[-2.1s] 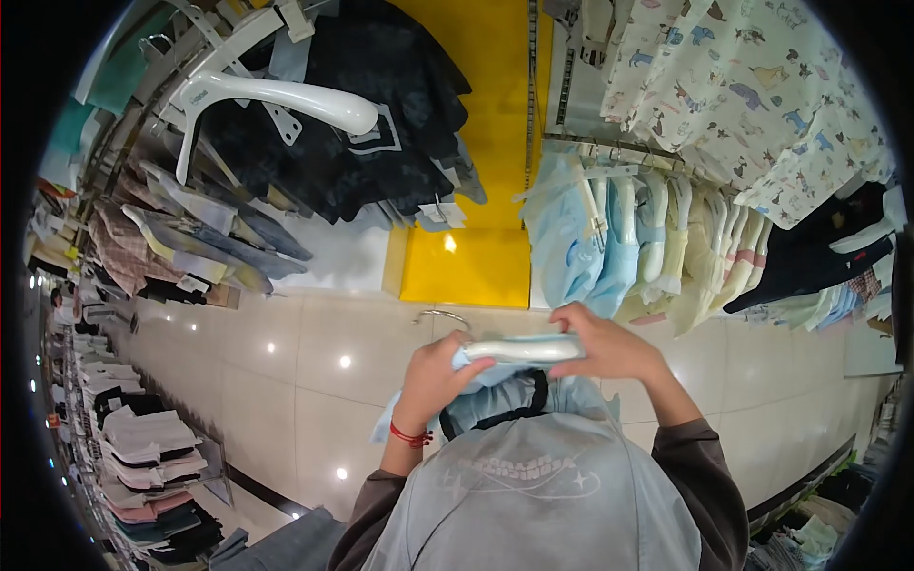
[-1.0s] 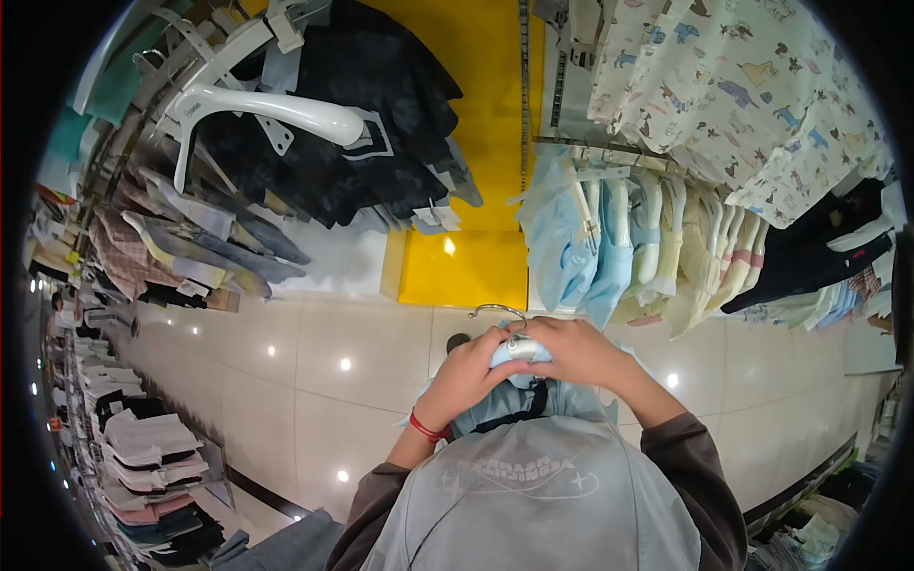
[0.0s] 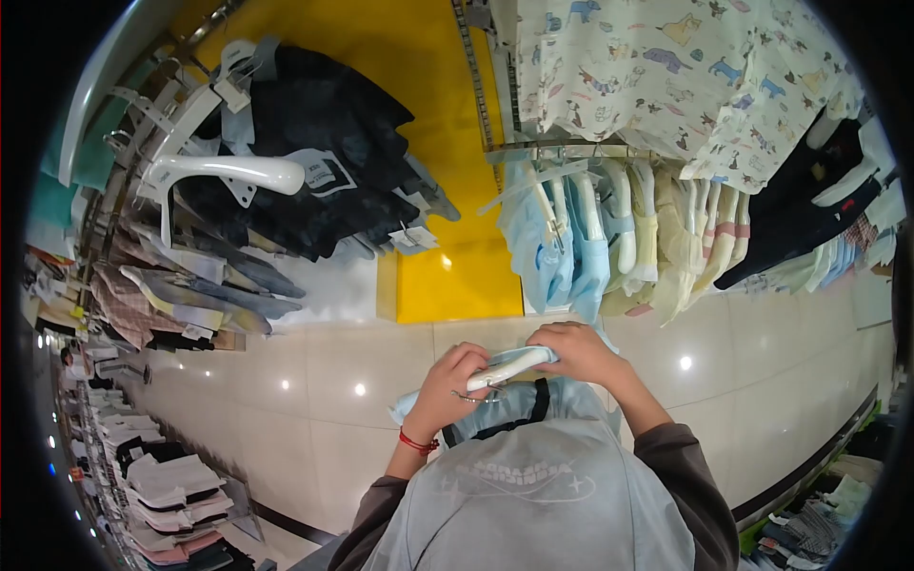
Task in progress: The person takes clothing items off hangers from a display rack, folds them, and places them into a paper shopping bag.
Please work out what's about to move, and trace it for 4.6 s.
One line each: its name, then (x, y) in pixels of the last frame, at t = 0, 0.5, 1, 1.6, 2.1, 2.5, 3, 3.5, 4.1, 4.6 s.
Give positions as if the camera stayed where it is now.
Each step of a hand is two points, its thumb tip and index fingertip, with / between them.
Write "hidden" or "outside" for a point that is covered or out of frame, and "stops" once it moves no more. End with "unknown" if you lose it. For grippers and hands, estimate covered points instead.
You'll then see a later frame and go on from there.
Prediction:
light blue T-shirt on white hanger: (511, 371) (501, 375) (472, 377) (445, 363) (417, 351) (404, 352) (393, 361) (399, 365) (410, 361) (393, 344)
light blue shorts on clip hanger: (537, 243) (537, 243) (535, 240) (533, 242) (528, 300) (507, 341) (480, 339) (490, 283) (530, 236) (525, 227)
left hand: (495, 383)/(487, 370) (474, 399)/(476, 380) (454, 412)/(456, 392) (429, 388)/(430, 373) (388, 382)/(389, 361) (377, 382)/(382, 362) (370, 381)/(361, 351) (390, 361)/(382, 337) (405, 353)/(394, 333) (416, 329)/(394, 316)
right hand: (539, 368)/(535, 348) (550, 240)/(573, 205) (524, 189)/(538, 172) (523, 187)/(532, 175) (524, 309)/(520, 297) (506, 342)/(506, 330) (477, 347)/(482, 328) (475, 306)/(494, 274) (527, 256)/(556, 225) (506, 230)/(542, 195)

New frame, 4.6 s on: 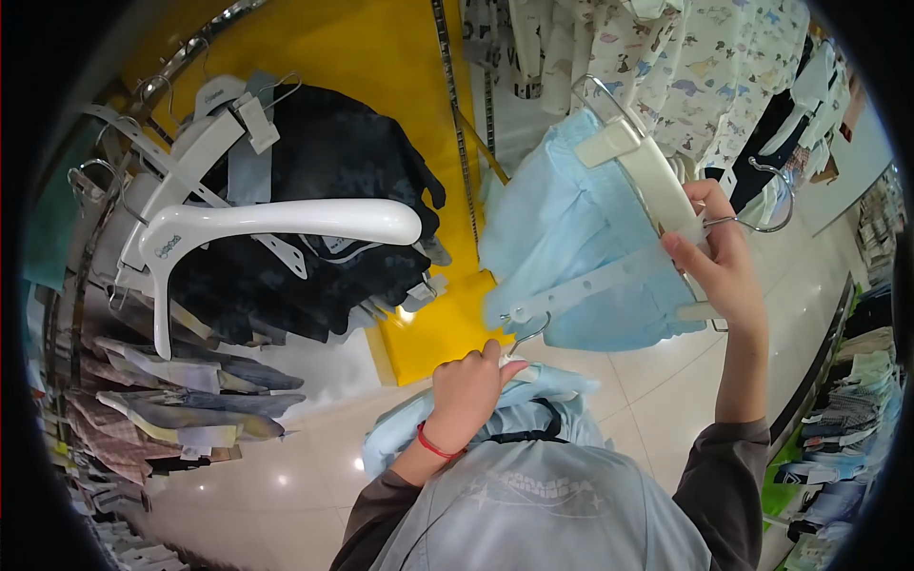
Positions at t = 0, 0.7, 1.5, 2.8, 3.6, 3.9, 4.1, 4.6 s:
light blue T-shirt on white hanger: (503, 391) (489, 390) (496, 395) (500, 391) (504, 377) (503, 372) (507, 371) (510, 368)
light blue shorts on clip hanger: (588, 243) (557, 264) (555, 278) (543, 288) (532, 291) (549, 308) (552, 327) (545, 330)
left hand: (523, 367)/(491, 363) (515, 356)/(488, 355) (527, 360)/(500, 358) (535, 357)/(507, 353) (515, 363)/(490, 360) (505, 361)/(482, 357) (505, 364)/(479, 354) (503, 369)/(477, 350)
right hand: (665, 238)/(676, 207) (598, 253)/(612, 225) (574, 269)/(590, 240) (560, 285)/(574, 262) (548, 300)/(552, 279) (558, 299)/(573, 277) (541, 314)/(556, 291) (530, 327)/(537, 305)

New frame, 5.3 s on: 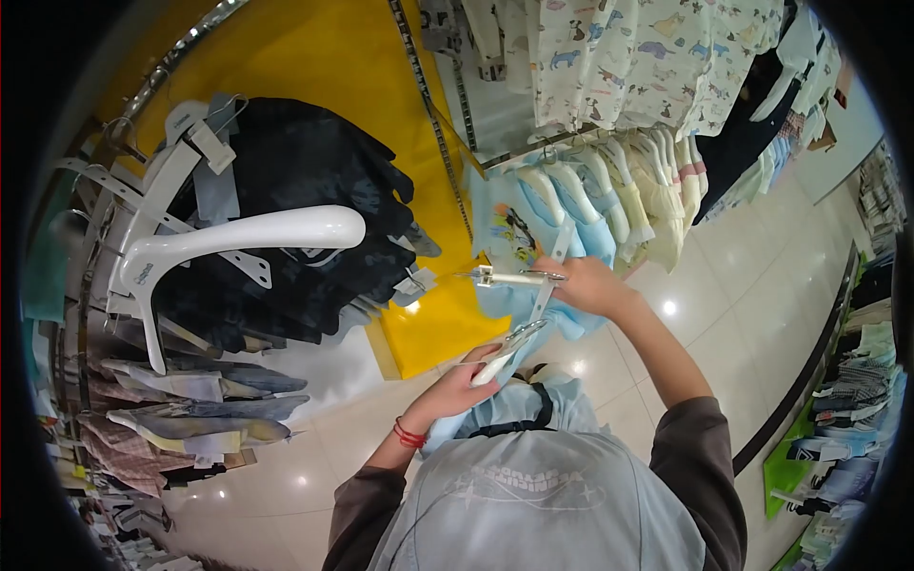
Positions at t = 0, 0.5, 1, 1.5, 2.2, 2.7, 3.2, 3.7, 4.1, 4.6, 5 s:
light blue T-shirt on white hanger: (483, 383) (500, 376) (506, 363) (524, 381) (536, 398) (534, 394) (536, 331) (542, 286) (543, 278) (528, 262) (502, 223)
light blue shorts on clip hanger: (531, 297) (497, 313) (505, 331) (497, 348) (491, 372) (490, 360) hidden hidden hidden hidden hidden
left hand: (498, 388)/(497, 347) (505, 383)/(496, 357) (497, 362)/(478, 345) (494, 390)/(492, 374) (507, 405)/(507, 391) (507, 406)/(507, 392) (504, 323)/(488, 307) (506, 251)/(493, 227) (503, 222)/(479, 203) (503, 229)/(479, 209) (552, 275)/(532, 241)
right hand: (550, 294)/(543, 272) (518, 295)/(500, 288) (501, 346)/(481, 338) (527, 350)/(510, 326) (536, 385)/(516, 368) (537, 396)/(517, 375) (554, 335)/(531, 289) (540, 257)/(544, 237) (534, 220)/(544, 206) (519, 221)/(529, 211) (515, 243)/(528, 230)

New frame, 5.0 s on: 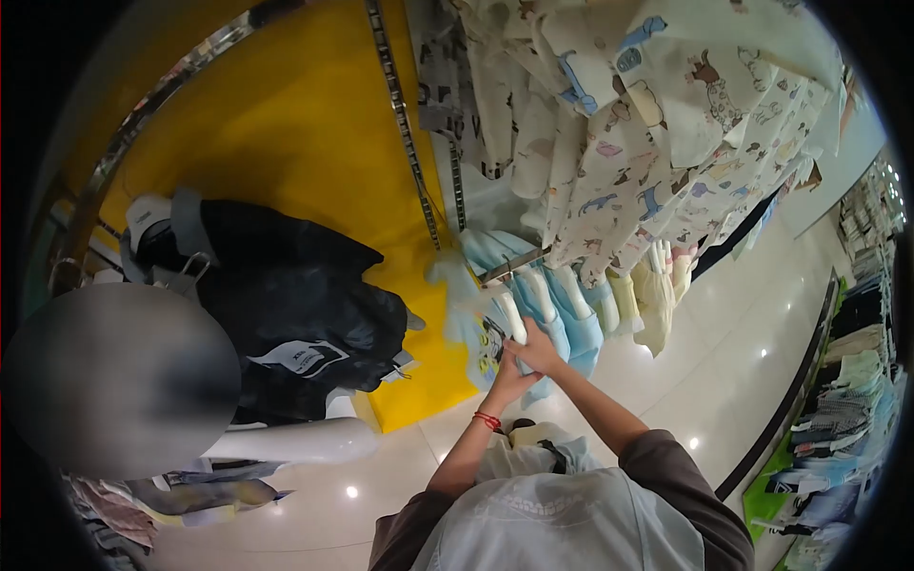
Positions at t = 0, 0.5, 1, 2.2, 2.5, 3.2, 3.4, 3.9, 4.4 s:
light blue T-shirt on white hanger: (494, 325) (501, 328) (527, 341) hidden hidden hidden hidden hidden hidden
left hand: (540, 370)/(521, 335) (514, 391)/(511, 383) (554, 377)/(555, 379) (783, 223)/(783, 225) (816, 252)/(814, 254) (824, 212)/(823, 214) (833, 204)/(831, 205) (821, 181)/(821, 178) (818, 181)/(818, 180)
right hand: (505, 342)/(518, 325) (511, 388)/(515, 378) (573, 379)/(570, 375) (810, 281)/(806, 279) (821, 260)/(817, 258) (829, 210)/(826, 209) (835, 206)/(832, 204) (827, 172)/(825, 170) (791, 181)/(788, 175)

